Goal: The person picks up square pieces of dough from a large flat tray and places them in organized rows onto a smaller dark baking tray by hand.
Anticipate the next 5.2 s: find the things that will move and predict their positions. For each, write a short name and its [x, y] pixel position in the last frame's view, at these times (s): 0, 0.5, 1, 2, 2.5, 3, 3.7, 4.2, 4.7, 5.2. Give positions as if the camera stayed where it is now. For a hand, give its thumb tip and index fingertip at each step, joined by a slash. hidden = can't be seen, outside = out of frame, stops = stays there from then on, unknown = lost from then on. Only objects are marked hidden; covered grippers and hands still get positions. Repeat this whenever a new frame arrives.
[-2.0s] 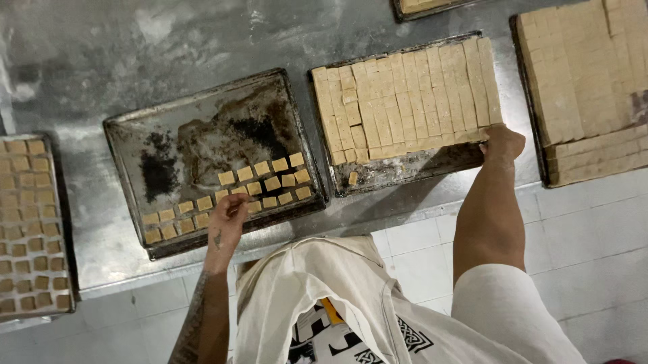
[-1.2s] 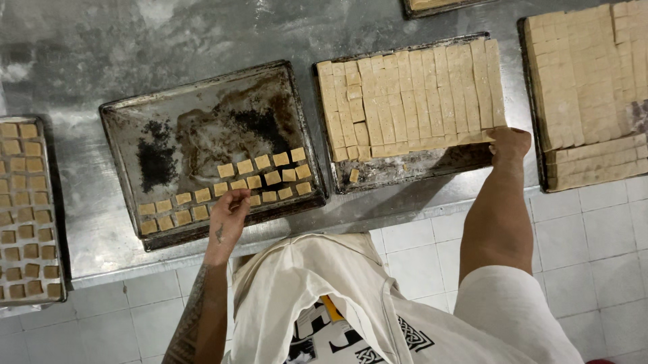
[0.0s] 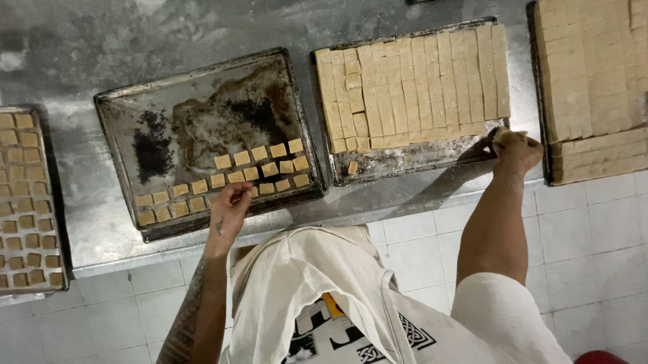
strip of dough squares: [505, 135] [339, 101] [243, 116] [230, 105] [230, 105] [242, 107] [233, 106] [233, 106] [240, 107] [247, 109]
left hand: [249, 193]/[250, 186] [242, 189]/[243, 183] [217, 161]/[218, 154] [232, 153]/[236, 136] [234, 162]/[231, 141] [241, 121]/[241, 109] [202, 167]/[201, 159] [208, 180]/[201, 156] [234, 124]/[234, 111] [228, 115]/[230, 115]
right hand: [507, 136]/[522, 138] [344, 99]/[356, 85] [252, 115]/[258, 103] [250, 139]/[248, 133] [256, 153]/[250, 134] [257, 107]/[250, 98] [221, 153]/[220, 145] [226, 165]/[217, 152] [257, 109]/[236, 101] [251, 97]/[253, 90]

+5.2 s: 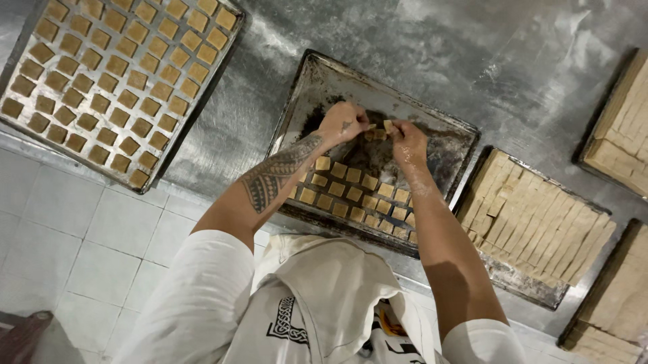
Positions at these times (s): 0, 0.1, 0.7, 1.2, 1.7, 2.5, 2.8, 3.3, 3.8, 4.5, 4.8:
strip of dough squares: [379, 131] [381, 132] [376, 132] hidden hidden hidden [376, 138] [370, 142] hidden hidden hidden
dough square: hidden hidden hidden [301, 137] [289, 148] hidden hidden hidden hidden hidden hidden
dough square: hidden hidden hidden [322, 139] [322, 139] [324, 137] [328, 139] [329, 145] [350, 166] hidden hidden
dough square: hidden hidden hidden [333, 140] [334, 144] [346, 147] [391, 145] hidden hidden hidden hidden
left hand: [365, 125]/[363, 125] [364, 127]/[360, 126] [320, 121]/[313, 122] [294, 135]/[295, 133] [287, 141]/[291, 139] [323, 144]/[325, 136] [327, 138]/[325, 124] [327, 148]/[324, 138] [350, 164]/[349, 158] [440, 240]/[435, 233] [435, 236]/[433, 232]
right hand: [392, 127]/[394, 122] [394, 126]/[396, 121] [383, 137]/[387, 132] [335, 141]/[339, 133] [337, 145]/[339, 137] [351, 146]/[350, 141] [397, 145]/[397, 139] [373, 144]/[378, 126] [383, 156]/[381, 151] [448, 247]/[453, 237] [454, 247]/[458, 237]

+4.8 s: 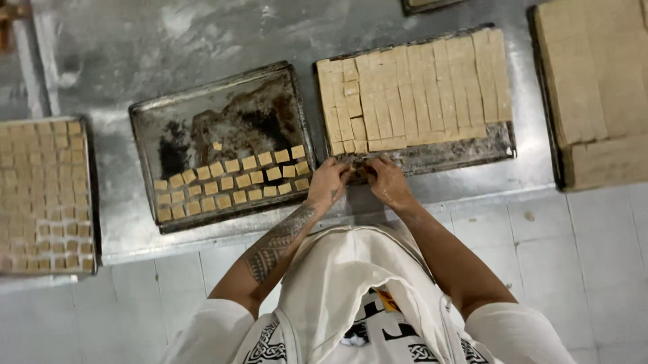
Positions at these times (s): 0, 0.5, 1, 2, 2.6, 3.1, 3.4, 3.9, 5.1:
strip of dough squares: [473, 131] [473, 131] [473, 131] [473, 131] [473, 131] [436, 146] [437, 144] [434, 148] [433, 153]
left hand: [347, 175]/[347, 171] [314, 180]/[310, 168] [220, 144]/[214, 133] [283, 160]/[281, 158] [318, 188]/[322, 179] [326, 190]/[328, 183] [326, 188]/[328, 180] [324, 186]/[326, 179] [328, 180]/[328, 174]
right hand: [369, 172]/[367, 161] [331, 150]/[334, 142] [301, 139]/[309, 134] [334, 126]/[335, 115] [455, 143]/[463, 140] [446, 148]/[455, 148] [443, 147]/[452, 146] [431, 155]/[441, 147] [433, 149]/[442, 142]

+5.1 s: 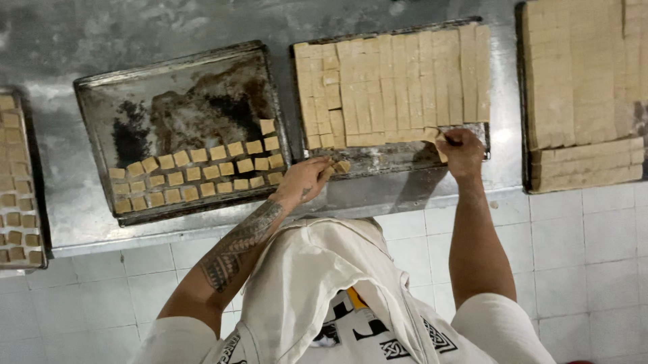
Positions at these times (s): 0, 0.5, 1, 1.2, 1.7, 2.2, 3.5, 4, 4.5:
strip of dough squares: [440, 148] [320, 129] [213, 102] [222, 101] [229, 106] [210, 106] [221, 105] [240, 111] [241, 115]
left hand: [330, 172]/[331, 164] [272, 165]/[274, 152] [197, 152]/[198, 140] [211, 138]/[212, 126] [226, 109]/[226, 100] [210, 121]/[217, 111] [214, 108]/[224, 110] [231, 116]/[237, 105] [237, 114]/[233, 108]
right hand: [440, 141]/[450, 135] [328, 127]/[334, 116] [238, 112]/[227, 103] [259, 123]/[255, 120] [246, 111]/[246, 101] [222, 106]/[227, 98] [232, 111]/[234, 107] [249, 109]/[251, 106] [249, 110]/[252, 107]

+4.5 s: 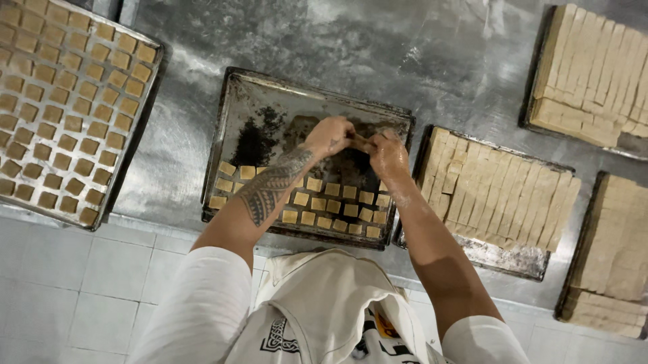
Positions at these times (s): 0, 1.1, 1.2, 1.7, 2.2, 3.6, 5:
strip of dough squares: [360, 145] [365, 129] stops
dough square: hidden hidden hidden [372, 164] [374, 167] [410, 171] [410, 171]
dough square: hidden [363, 150] [365, 152] [333, 151] [340, 155] hidden [352, 152]
left hand: [355, 142]/[349, 133] [361, 146]/[361, 151] [359, 146]/[361, 150] [328, 146]/[327, 152] [335, 149]/[336, 154] [366, 164]/[364, 163] [415, 232]/[423, 211]
right hand: [370, 144]/[371, 142] [372, 151]/[374, 155] [366, 153]/[368, 156] [368, 166]/[379, 167] [376, 166]/[375, 154] [452, 222]/[459, 222] [439, 233]/[440, 213]

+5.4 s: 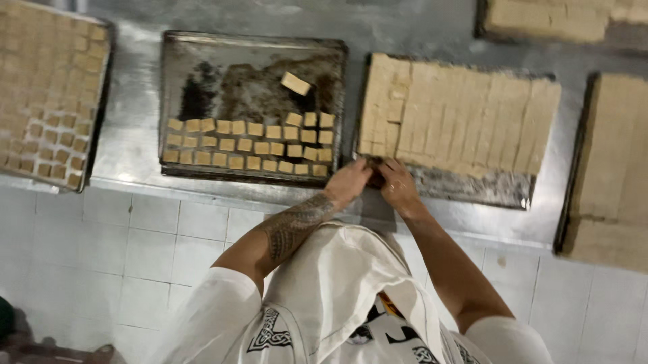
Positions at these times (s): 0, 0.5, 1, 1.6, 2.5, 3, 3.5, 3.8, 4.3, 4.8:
strip of dough squares: [296, 84] [308, 94] [320, 102] [308, 98] [326, 103] hidden hidden hidden hidden hidden
dough square: hidden hidden hidden hidden hidden hidden [348, 121] [331, 112] stops
left hand: [364, 178]/[367, 170] [295, 111]/[301, 95] [300, 100]/[309, 88] [277, 107]/[277, 100] [301, 110]/[310, 90] [329, 112]/[326, 105] [329, 119]/[337, 100] [319, 112]/[316, 91] [346, 159]/[342, 149] [379, 174]/[374, 170]
right hand: [386, 179]/[377, 166] [335, 125]/[338, 118] [325, 104]/[323, 95] [307, 110]/[308, 106] [327, 108]/[329, 91] [345, 107]/[345, 102] [350, 119]/[353, 100] [391, 123]/[398, 115] [513, 189]/[520, 183] [507, 174]/[510, 175]

